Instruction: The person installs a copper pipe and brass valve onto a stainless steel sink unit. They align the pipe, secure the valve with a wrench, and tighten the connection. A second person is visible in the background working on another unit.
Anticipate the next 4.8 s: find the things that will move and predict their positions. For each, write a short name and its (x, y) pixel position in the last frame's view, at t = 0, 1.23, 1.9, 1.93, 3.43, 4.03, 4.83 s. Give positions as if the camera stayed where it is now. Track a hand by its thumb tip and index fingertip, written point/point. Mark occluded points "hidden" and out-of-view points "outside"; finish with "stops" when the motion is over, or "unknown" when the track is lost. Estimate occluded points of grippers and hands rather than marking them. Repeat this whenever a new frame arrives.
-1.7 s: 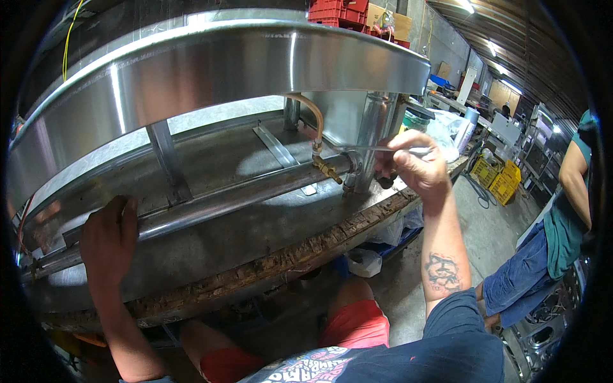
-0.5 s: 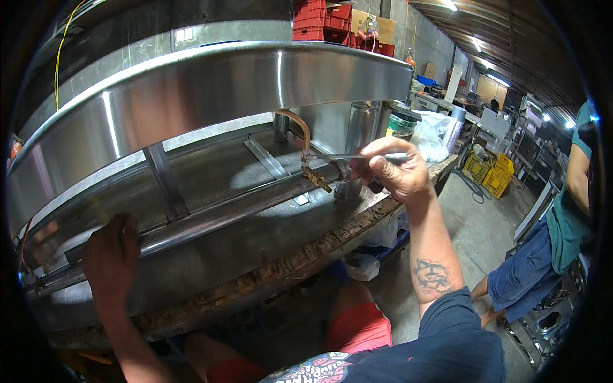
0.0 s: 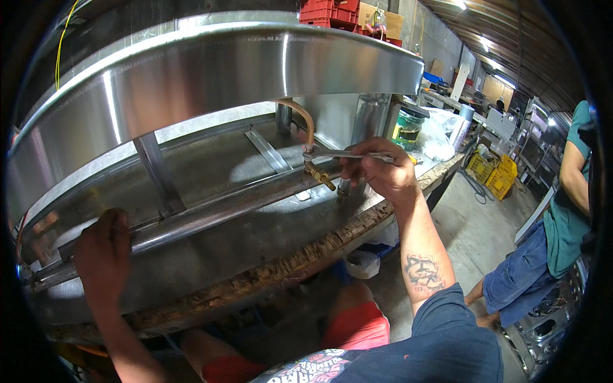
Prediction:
silver open-end wrench: (349, 154) (343, 159) hidden hidden hidden (345, 159) (326, 177)
left hand: (120, 217)/(117, 214) (118, 218)/(113, 215) (117, 222)/(112, 210) (116, 223)/(113, 211) (116, 214)/(109, 204) (115, 216)/(113, 216) (116, 219)/(114, 219)
right hand: (365, 162)/(351, 151) (359, 168)/(347, 155) (281, 215)/(282, 207) (279, 209)/(279, 201) (296, 194)/(299, 194) (362, 171)/(357, 163) (351, 199)/(345, 192)

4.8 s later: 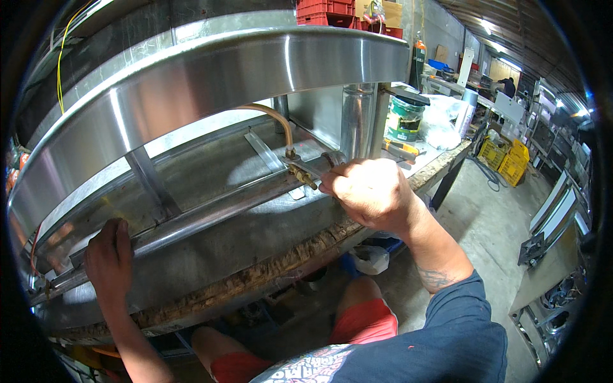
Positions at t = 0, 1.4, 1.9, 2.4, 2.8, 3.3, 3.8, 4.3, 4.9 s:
silver open-end wrench: (314, 172) (324, 173) (331, 158) (337, 146) (331, 146) (328, 159) (327, 165) (332, 153) (337, 142)
left hand: (118, 225)/(117, 225) (119, 226)/(116, 225) (122, 222)/(117, 224) (119, 222)/(118, 227) (116, 224)/(116, 227) (114, 224)/(112, 225) (116, 222)/(109, 217) (113, 210)/(110, 207) (114, 221)/(107, 218)
right hand: (343, 193)/(334, 186) (349, 195)/(338, 186) (298, 206)/(296, 200) (360, 148)/(358, 143) (357, 148)/(354, 142) (344, 174)/(346, 164) (352, 186)/(343, 174) (303, 193)/(308, 194) (358, 143)/(355, 138)

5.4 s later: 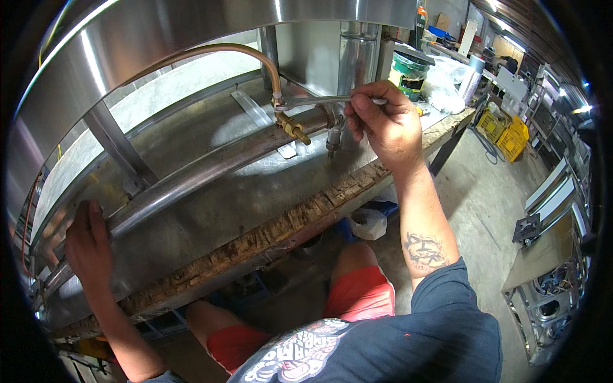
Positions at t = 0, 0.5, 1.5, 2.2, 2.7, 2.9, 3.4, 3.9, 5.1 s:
silver open-end wrench: (328, 100) (326, 104) (312, 131) (342, 96) (325, 110) (334, 106) (327, 107) (324, 108) (333, 104)
left hand: (90, 206)/(88, 206) (92, 205)/(93, 210) (91, 198)/(91, 202) (92, 203)/(90, 205) (90, 208)/(90, 213) (90, 208)/(92, 216) (92, 208)/(93, 213) (92, 205)/(91, 209) (101, 198)/(100, 198)
right hand: (355, 100)/(352, 95) (349, 105)/(347, 101) (326, 145)/(328, 136) (362, 90)/(353, 91) (352, 110)/(345, 103) (361, 108)/(353, 101) (353, 110)/(345, 103) (340, 107)/(345, 107) (369, 125)/(351, 111)

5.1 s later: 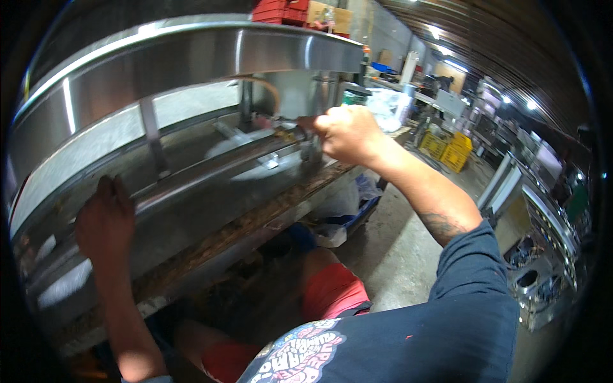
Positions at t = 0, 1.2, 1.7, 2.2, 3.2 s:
silver open-end wrench: (300, 123) (304, 129) (319, 134) (319, 131) (353, 135)
left hand: (114, 183)/(109, 188) (119, 176)/(112, 192) (136, 174)/(130, 187) (139, 173)/(133, 186) (92, 202)/(79, 199)
right hand: (324, 135)/(312, 126) (310, 138)/(314, 119) (325, 139)/(327, 116) (321, 136)/(323, 106) (349, 137)/(350, 126)

